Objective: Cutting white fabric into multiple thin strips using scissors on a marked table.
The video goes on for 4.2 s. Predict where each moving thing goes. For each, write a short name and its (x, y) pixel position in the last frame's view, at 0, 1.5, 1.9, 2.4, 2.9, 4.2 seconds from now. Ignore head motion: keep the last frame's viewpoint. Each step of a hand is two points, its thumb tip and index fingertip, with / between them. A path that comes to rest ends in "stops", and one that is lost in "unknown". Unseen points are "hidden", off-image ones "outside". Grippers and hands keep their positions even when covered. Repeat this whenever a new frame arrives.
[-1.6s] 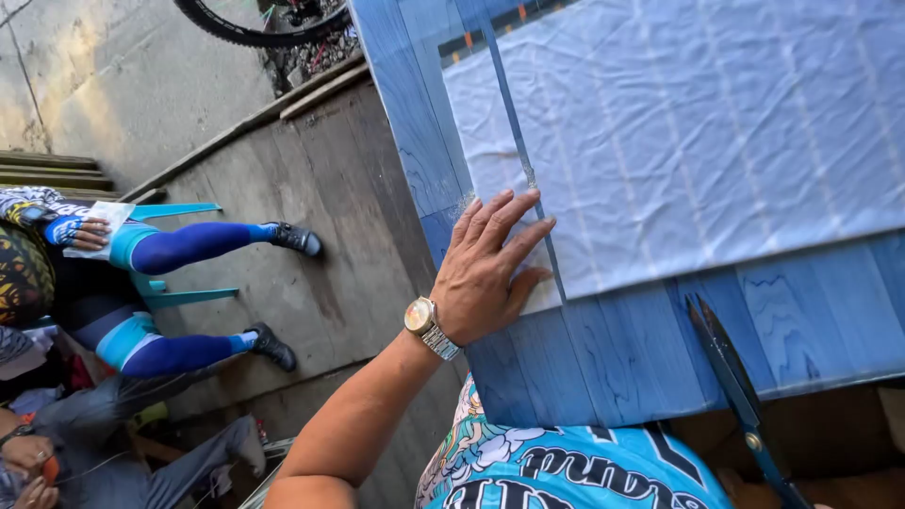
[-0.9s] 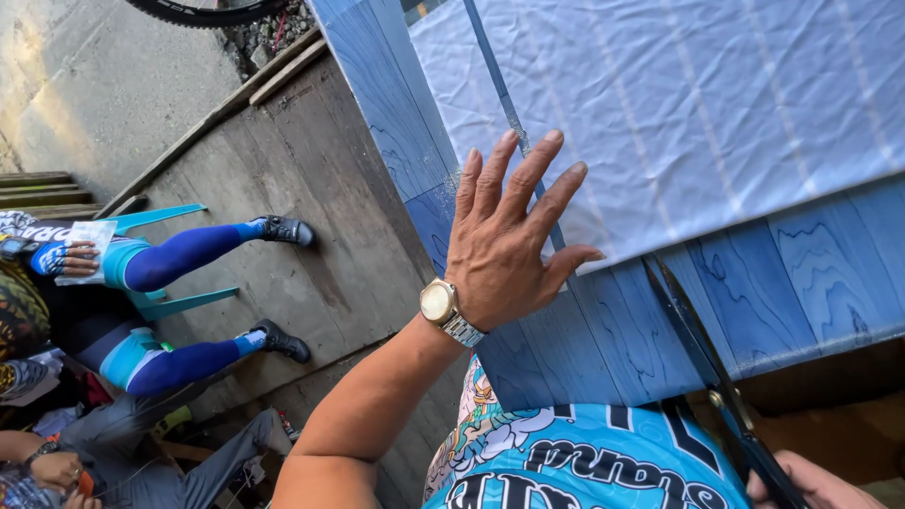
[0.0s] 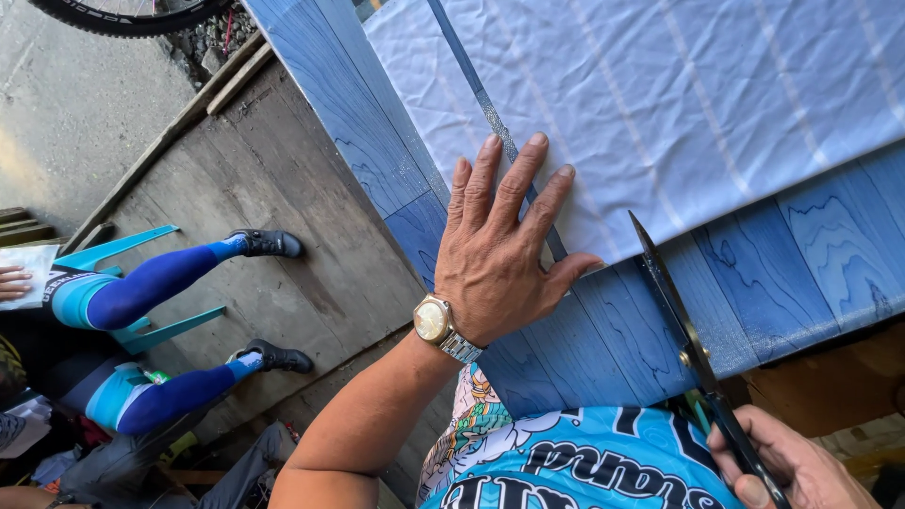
black tailor's scissors: (694, 356) (690, 327) (690, 327) (677, 288) (671, 271) (641, 213)
left hand: (604, 259)/(569, 173) (601, 254)/(560, 163) (599, 250)/(558, 162) (594, 249)/(555, 162) (590, 248)/(552, 166) (581, 260)/(545, 172)
right hand: (720, 474)/(708, 449) (699, 435)/(709, 428) (692, 424)/(714, 433) (688, 385)/(700, 399) (684, 370)/(700, 385) (649, 303)/(657, 326)

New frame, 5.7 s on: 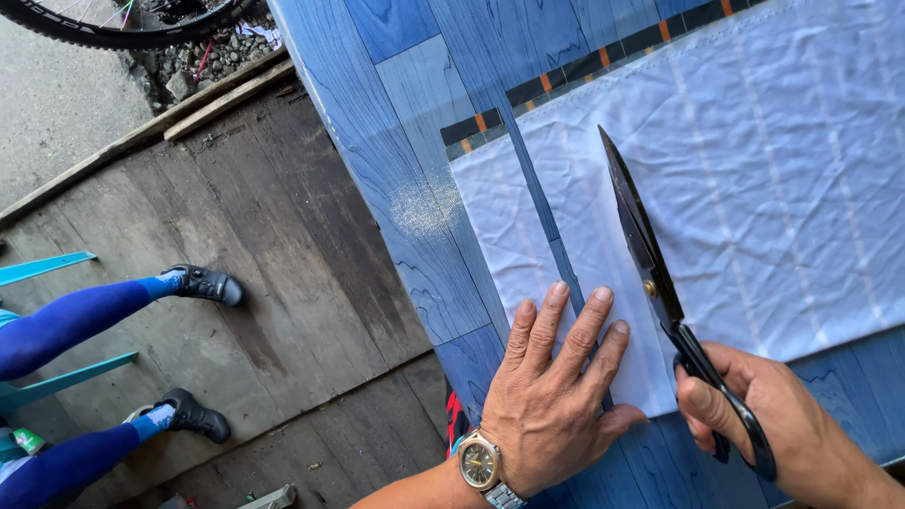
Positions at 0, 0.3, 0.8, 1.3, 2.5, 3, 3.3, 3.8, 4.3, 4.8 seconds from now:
black tailor's scissors: (659, 287) (653, 273) (653, 265) (642, 231) (625, 205) (788, 383) (772, 424) (753, 476) (748, 461) (748, 459)
white fabric strip: hidden hidden hidden hidden (602, 259) (609, 266) (591, 247) (595, 223) stops
left hand: (642, 413)/(624, 329) (640, 413)/(623, 327) (638, 413)/(622, 328) (637, 415)/(622, 329) (655, 431)/(631, 341) (679, 427)/(662, 335) (672, 410)/(665, 320) (739, 389)/(727, 308) (734, 390)/(710, 306) (733, 389)/(708, 304)
right hand: (677, 383)/(687, 413) (671, 370)/(681, 397) (664, 362)/(684, 388) (661, 320)/(679, 357) (630, 290)/(672, 335) (805, 471)/(789, 468) unknown

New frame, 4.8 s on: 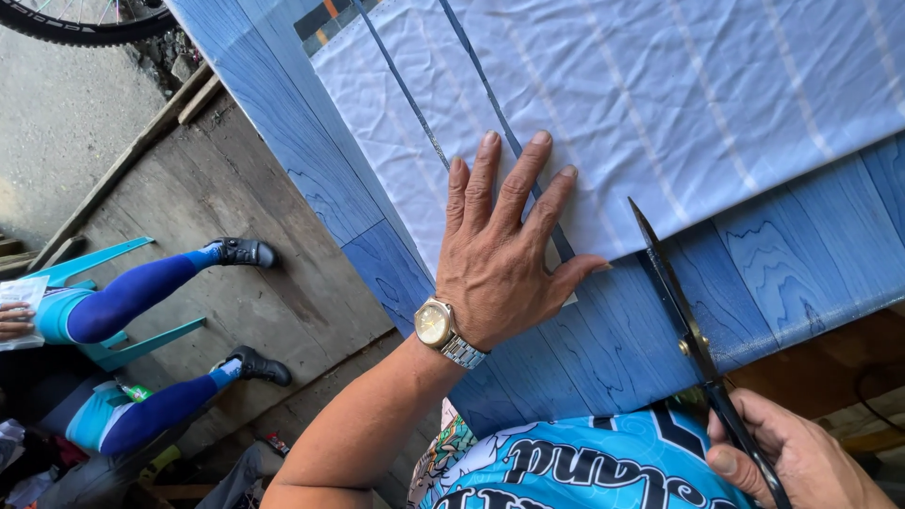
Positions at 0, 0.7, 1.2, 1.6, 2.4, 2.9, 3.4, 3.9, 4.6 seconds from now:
black tailor's scissors: (694, 345) (698, 340) (687, 312) (680, 294) (665, 251) (665, 247) (654, 221) (639, 183) (622, 154)
left hand: (612, 261)/(572, 173) (609, 261)/(570, 171) (604, 258)/(564, 170) (601, 257)/(562, 171) (592, 256)/(555, 170) (584, 260)/(550, 172) (581, 266)/(550, 175) stops
right hand: (702, 440)/(705, 442) (713, 444)/(726, 450) (693, 407)/(718, 431) (693, 394)/(702, 409) (678, 348)/(689, 371) (672, 343)/(693, 362) (659, 318)/(687, 338) (659, 280)/(674, 310) (642, 249)/(670, 283)

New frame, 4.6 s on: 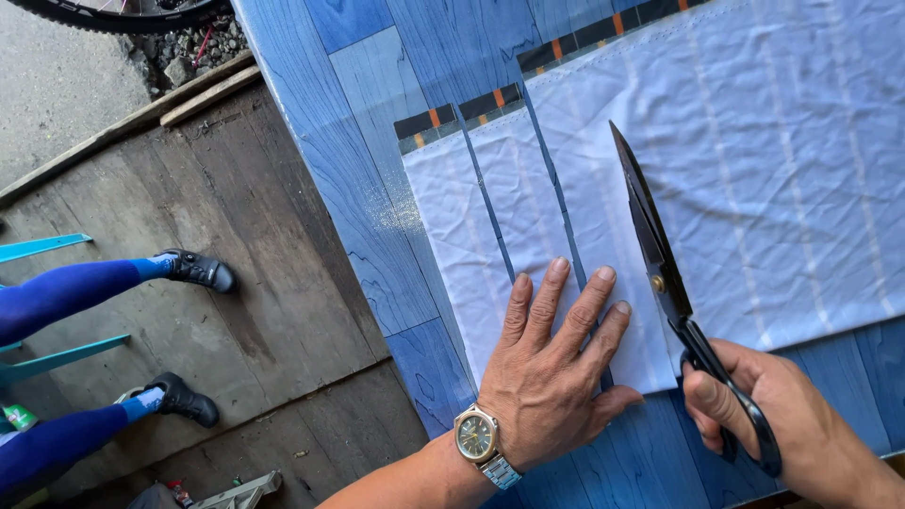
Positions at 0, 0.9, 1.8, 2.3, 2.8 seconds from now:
black tailor's scissors: (666, 284) (652, 240) (641, 199) (638, 195) (628, 184)
right hand: (684, 379)/(699, 411) (666, 326)/(687, 371) (661, 282)/(676, 324) (643, 278)/(678, 326) (633, 265)/(669, 308)

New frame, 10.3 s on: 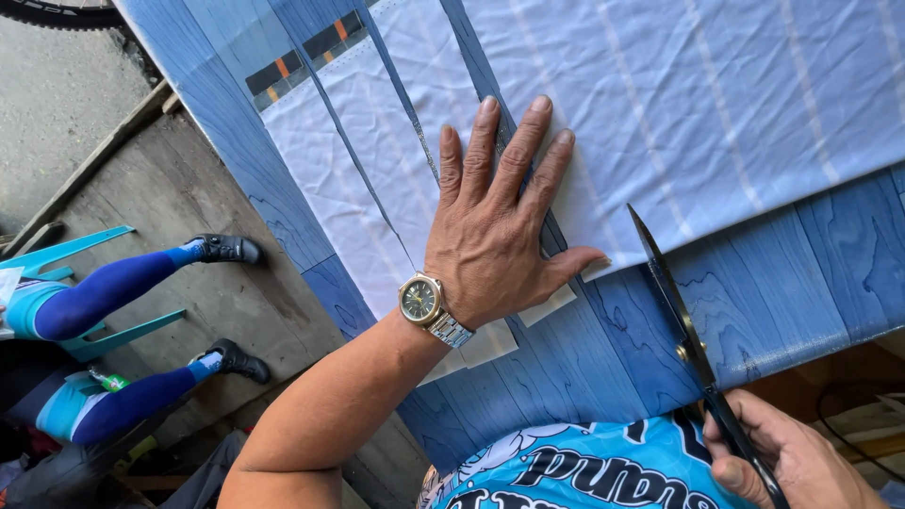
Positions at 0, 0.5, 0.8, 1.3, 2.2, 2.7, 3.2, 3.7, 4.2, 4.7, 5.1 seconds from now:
black tailor's scissors: (692, 349) (692, 352) (692, 353) (678, 323) (670, 288) (660, 241) (658, 238) (644, 194) (625, 155) (614, 140) (597, 106)
left hand: (610, 257)/(569, 137) (609, 257)/(566, 135) (607, 259)/(559, 133) (604, 257)/(554, 131) (599, 262)/(548, 126) (598, 259)/(550, 127) (591, 266)/(547, 133) (591, 269)/(546, 134) (588, 273)/(545, 136) stops
right hand: (709, 451)/(699, 441) (700, 455)/(707, 449) (698, 456)/(716, 461) (696, 427)/(696, 432) (669, 376)/(685, 403) (680, 340)/(678, 362) (665, 332)/(688, 360) (652, 289)/(671, 321) (658, 246)/(647, 282) (641, 232)/(658, 268) (626, 193)/(638, 247)

